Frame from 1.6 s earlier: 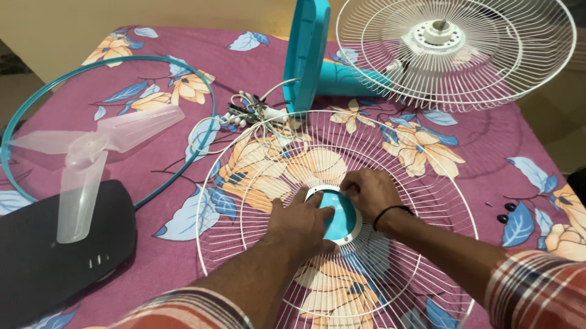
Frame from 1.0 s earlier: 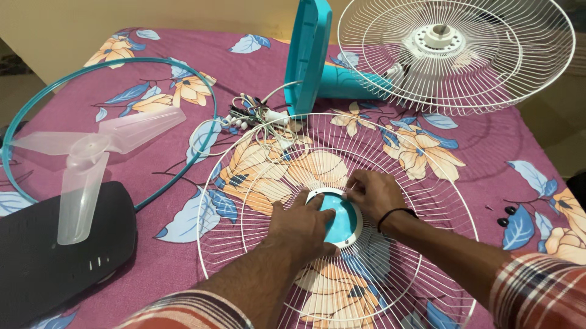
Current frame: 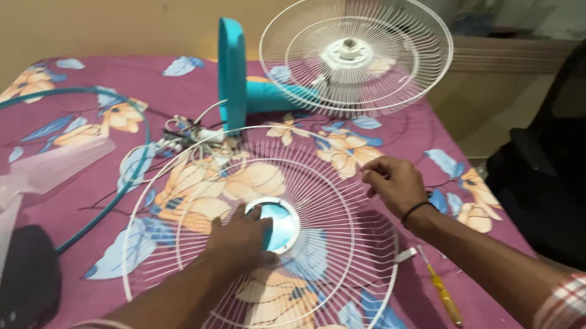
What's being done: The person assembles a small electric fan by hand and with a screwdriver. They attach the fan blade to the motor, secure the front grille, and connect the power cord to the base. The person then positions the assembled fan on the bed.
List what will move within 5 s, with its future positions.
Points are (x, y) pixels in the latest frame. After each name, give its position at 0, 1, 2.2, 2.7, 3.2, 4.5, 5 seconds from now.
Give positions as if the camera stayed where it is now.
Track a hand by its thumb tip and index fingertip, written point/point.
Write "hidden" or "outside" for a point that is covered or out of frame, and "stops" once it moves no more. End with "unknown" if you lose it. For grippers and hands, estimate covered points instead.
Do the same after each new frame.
yellow-handled screwdriver: (441, 290) (444, 278) (393, 195) (319, 204) (284, 201) (254, 224) (241, 219)
left hand: (273, 266)/(266, 233) (310, 244)/(289, 218) (258, 282)/(240, 244) (270, 263)/(242, 226) (271, 277)/(240, 221) (245, 268)/(247, 221) (236, 260)/(236, 229)
right hand: (367, 174)/(364, 172) (416, 275)/(426, 261) (374, 191)/(368, 183) (328, 194)/(327, 195) (303, 199)/(301, 195) (278, 216)/(277, 212) (269, 208)/(268, 210)

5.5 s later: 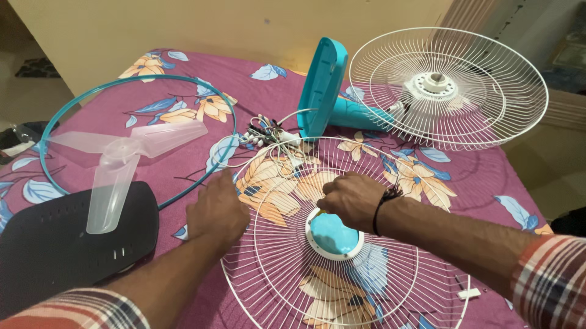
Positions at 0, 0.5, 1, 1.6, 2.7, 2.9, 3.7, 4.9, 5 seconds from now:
left hand: (240, 204)/(225, 173) (229, 222)/(224, 193) (233, 214)/(208, 200) (221, 212)/(221, 194) (284, 242)/(295, 230) (281, 246)/(294, 240) (279, 244)/(297, 233) (291, 239)/(287, 237) (285, 238)/(289, 237)
right hand: (332, 209)/(328, 209) (324, 204)/(332, 209) (321, 212)/(329, 211) (311, 213)/(322, 208) (325, 223)/(329, 217) (322, 223)/(329, 221) (329, 217)/(337, 224) (316, 217)/(329, 210) (314, 219)/(329, 227)

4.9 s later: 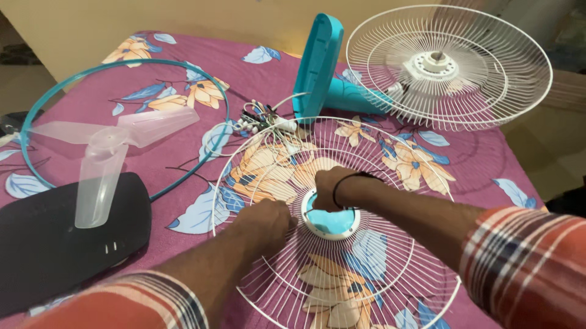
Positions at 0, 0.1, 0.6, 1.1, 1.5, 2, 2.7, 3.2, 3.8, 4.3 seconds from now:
yellow-handled screwdriver: (315, 207) (312, 207) (341, 201) (381, 207) (385, 213) (387, 214) (404, 219) (391, 216) (382, 219) (379, 221)
left hand: (290, 229)/(286, 227) (284, 229)/(287, 227) (278, 236)/(292, 209) (317, 243)/(305, 206) (341, 264)/(340, 237) (330, 265)/(341, 240) (332, 270)/(335, 240) stops
right hand: (316, 206)/(329, 199) (313, 209)/(329, 217) (348, 215)/(345, 212) (395, 202)/(393, 197) (399, 206)/(392, 202) (403, 209)/(392, 199) (420, 215)/(410, 205) (407, 212)/(397, 203) (397, 212)/(386, 206) (393, 218)/(382, 212)

